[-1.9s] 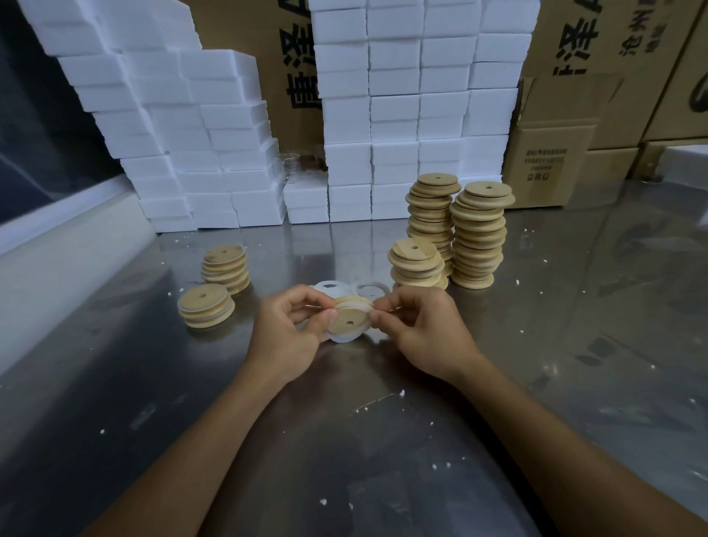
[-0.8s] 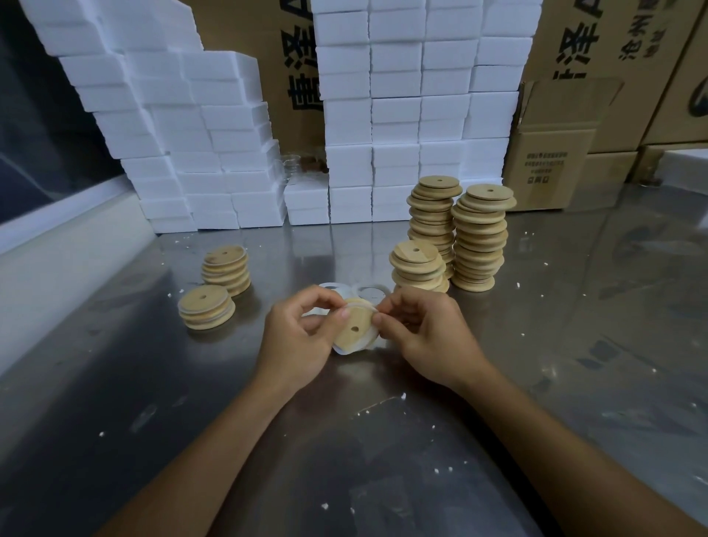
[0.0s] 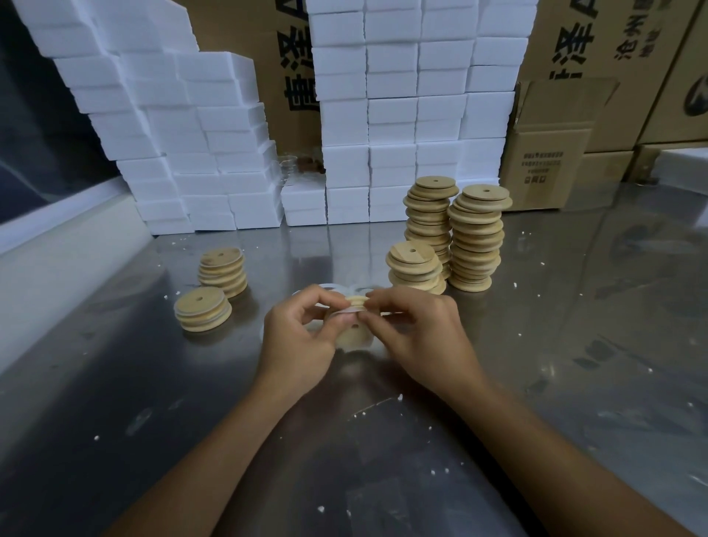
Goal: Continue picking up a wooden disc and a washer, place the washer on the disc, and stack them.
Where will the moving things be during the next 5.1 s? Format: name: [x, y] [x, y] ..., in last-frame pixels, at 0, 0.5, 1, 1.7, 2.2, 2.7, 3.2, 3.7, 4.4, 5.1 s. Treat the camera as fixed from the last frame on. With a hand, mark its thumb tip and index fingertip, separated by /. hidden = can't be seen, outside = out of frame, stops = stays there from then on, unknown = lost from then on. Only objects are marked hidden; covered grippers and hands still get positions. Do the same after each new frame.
wooden disc with center hole: [354, 323] [356, 327] [351, 327] [348, 325] [348, 324] [338, 328] [341, 332] [338, 330] [332, 319] [352, 331]
translucent white ring washer: [352, 317] [355, 317] [352, 325] [349, 322] [349, 323] [339, 325] [341, 327] [339, 328] [334, 317] [353, 328]
left hand: [351, 313]/[348, 308] [351, 318]/[346, 309] [346, 320]/[341, 314] [334, 319]/[335, 317] [331, 315]/[331, 317] [350, 318]/[359, 306] [345, 318]/[347, 303] [337, 311]/[339, 298] [325, 300]/[327, 293] [349, 316]/[347, 316]
right hand: [366, 311]/[368, 304] [372, 309]/[368, 305] [369, 315]/[369, 316] [369, 316]/[367, 320] [373, 315]/[368, 315] [364, 320]/[359, 319] [362, 320]/[360, 319] [365, 321]/[365, 324] [358, 320]/[358, 329] [362, 316]/[367, 316]

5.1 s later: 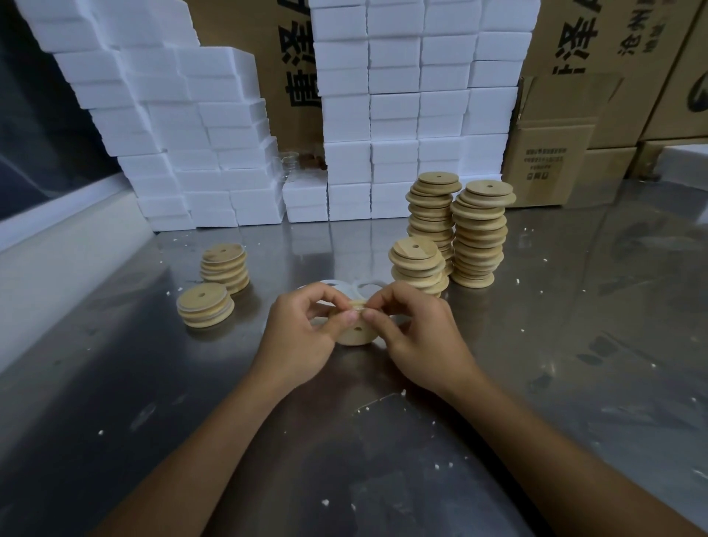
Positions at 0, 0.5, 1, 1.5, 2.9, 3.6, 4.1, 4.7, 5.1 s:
wooden disc with center hole: [356, 326] [355, 322] [350, 318] [365, 305] [195, 291] stops
translucent white ring washer: [356, 323] [355, 320] [351, 316] [363, 305] hidden hidden hidden hidden hidden
wooden disc with center hole: [416, 249] [416, 249] [416, 249] [416, 249] [412, 250] [419, 260] [372, 306] [355, 303] [359, 316]
translucent white ring washer: hidden hidden hidden hidden hidden [326, 314] [316, 305] [338, 319] [354, 328]
left hand: [352, 311]/[351, 312] [345, 314]/[343, 310] [325, 325]/[326, 324] [337, 326]/[341, 328] [243, 286]/[240, 285] [333, 320]/[333, 321] [291, 282]/[301, 292] [318, 310]/[326, 306] [339, 305]/[333, 317]
right hand: [366, 312]/[370, 312] [367, 313]/[372, 316] [373, 328]/[376, 328] [382, 297]/[385, 294] [388, 285]/[402, 239] [418, 267]/[419, 250] [377, 319]/[369, 288] [357, 297]/[354, 292] [353, 306]/[357, 312]

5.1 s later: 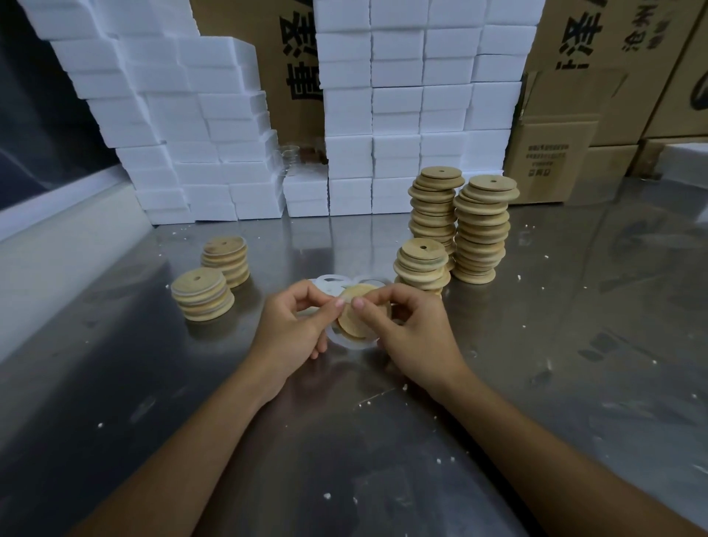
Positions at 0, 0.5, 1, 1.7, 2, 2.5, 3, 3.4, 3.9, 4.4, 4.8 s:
wooden disc with center hole: [361, 310] [353, 317] [352, 315] [350, 318] [350, 319] [349, 317] [345, 313] [352, 313] [345, 312] [343, 310] [363, 313]
translucent white ring washer: [355, 322] [352, 320] [352, 317] [350, 318] [350, 320] [348, 320] [345, 316] [350, 317] [345, 315] [343, 314] [362, 315]
left hand: [341, 299]/[335, 312] [342, 298]/[341, 290] [340, 296]/[345, 293] [339, 301]/[338, 300] [339, 306]/[338, 299] [337, 304]/[332, 301] [337, 300]/[345, 285] [335, 303]/[338, 302] [324, 303]/[326, 302] [320, 303]/[322, 305] [342, 316]/[339, 309]
right hand: [355, 301]/[358, 306] [365, 299]/[369, 303] [367, 297]/[369, 306] [371, 305]/[372, 309] [371, 310]/[372, 314] [369, 314]/[371, 315] [365, 307]/[360, 305] [368, 303]/[366, 300] [370, 307]/[370, 308] [365, 312]/[368, 316] [381, 301]/[380, 303]

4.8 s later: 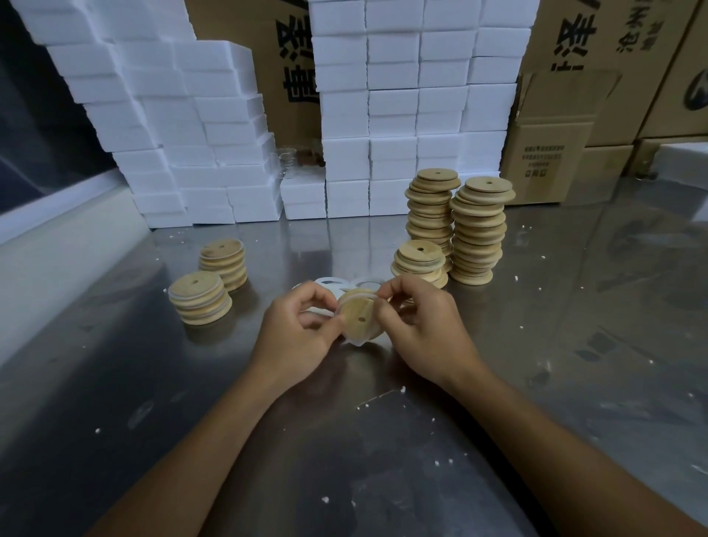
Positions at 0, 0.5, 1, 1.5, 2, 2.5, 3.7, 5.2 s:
wooden disc with center hole: [361, 316] [357, 316] [356, 315] [354, 304] [359, 305] [356, 309] [346, 315] [363, 306]
translucent white ring washer: [360, 318] [356, 313] [354, 312] [354, 306] [358, 304] [355, 306] [345, 312] [364, 307]
left hand: [340, 318]/[336, 311] [342, 310]/[335, 308] [341, 309]/[338, 302] [338, 305]/[331, 298] [355, 304]/[354, 279] [353, 309]/[356, 285] [349, 317]/[349, 295] [342, 301]/[346, 283]
right hand: [379, 303]/[378, 305] [368, 303]/[376, 302] [372, 304]/[372, 307] [369, 303]/[378, 299] [376, 290]/[374, 289] [378, 287]/[377, 291] [368, 303]/[367, 304] [345, 340]/[359, 270]

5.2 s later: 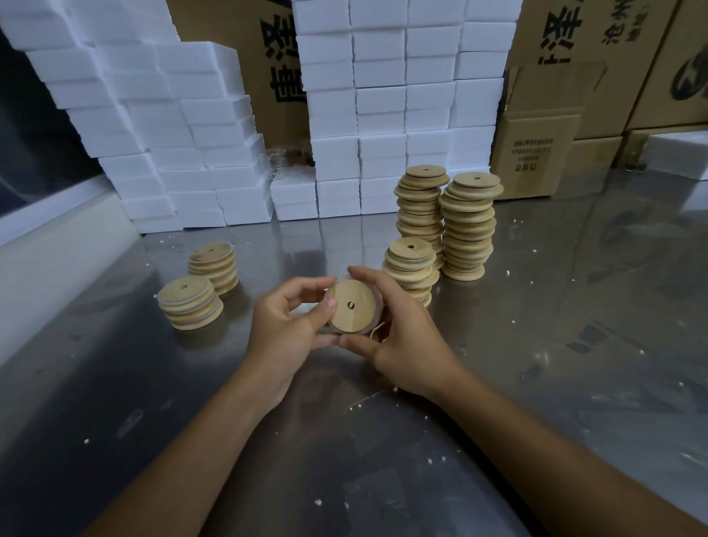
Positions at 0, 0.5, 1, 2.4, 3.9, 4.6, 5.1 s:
wooden disc with center hole: [353, 306] [355, 304] [350, 287] [181, 278] stops
translucent white ring washer: [355, 307] [358, 305] [352, 289] hidden hidden hidden hidden
wooden disc with center hole: [410, 250] [410, 250] [410, 250] [410, 255] [358, 275] [329, 313] [331, 313]
translucent white ring washer: hidden hidden hidden hidden [300, 300] [328, 310] [332, 310]
left hand: [333, 301]/[336, 283] [350, 307]/[331, 306] [323, 300]/[326, 301] [356, 321]/[356, 292] [278, 293]/[286, 290] [304, 293]/[308, 298] [305, 296]/[308, 301]
right hand: [337, 340]/[348, 270] [337, 339]/[355, 272] [335, 325]/[366, 245] [392, 273]/[403, 246] [355, 291]/[353, 273] [338, 293]/[348, 299] [349, 293]/[348, 299]

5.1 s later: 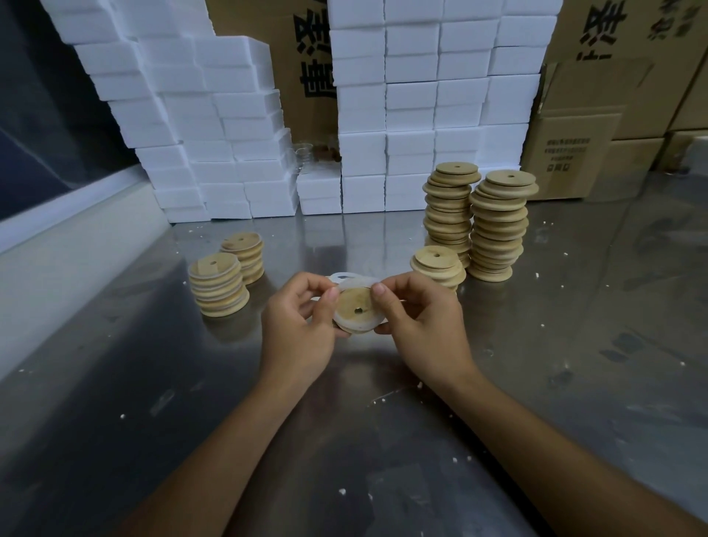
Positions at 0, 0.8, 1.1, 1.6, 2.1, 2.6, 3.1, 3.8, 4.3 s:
left hand: [331, 289]/[335, 293] [327, 305]/[330, 309] [325, 306]/[323, 312] [336, 308]/[333, 305] [341, 298]/[341, 298] [339, 297]/[339, 295] [331, 295]/[327, 300] [338, 300]/[338, 297] [347, 307]/[355, 298]
right hand: [376, 288]/[375, 294] [377, 309]/[378, 309] [375, 312]/[379, 316] [376, 308]/[370, 301] [368, 303]/[369, 299] [372, 305]/[375, 304] [372, 303]/[380, 300] [372, 306]/[383, 301] [367, 310]/[371, 310]

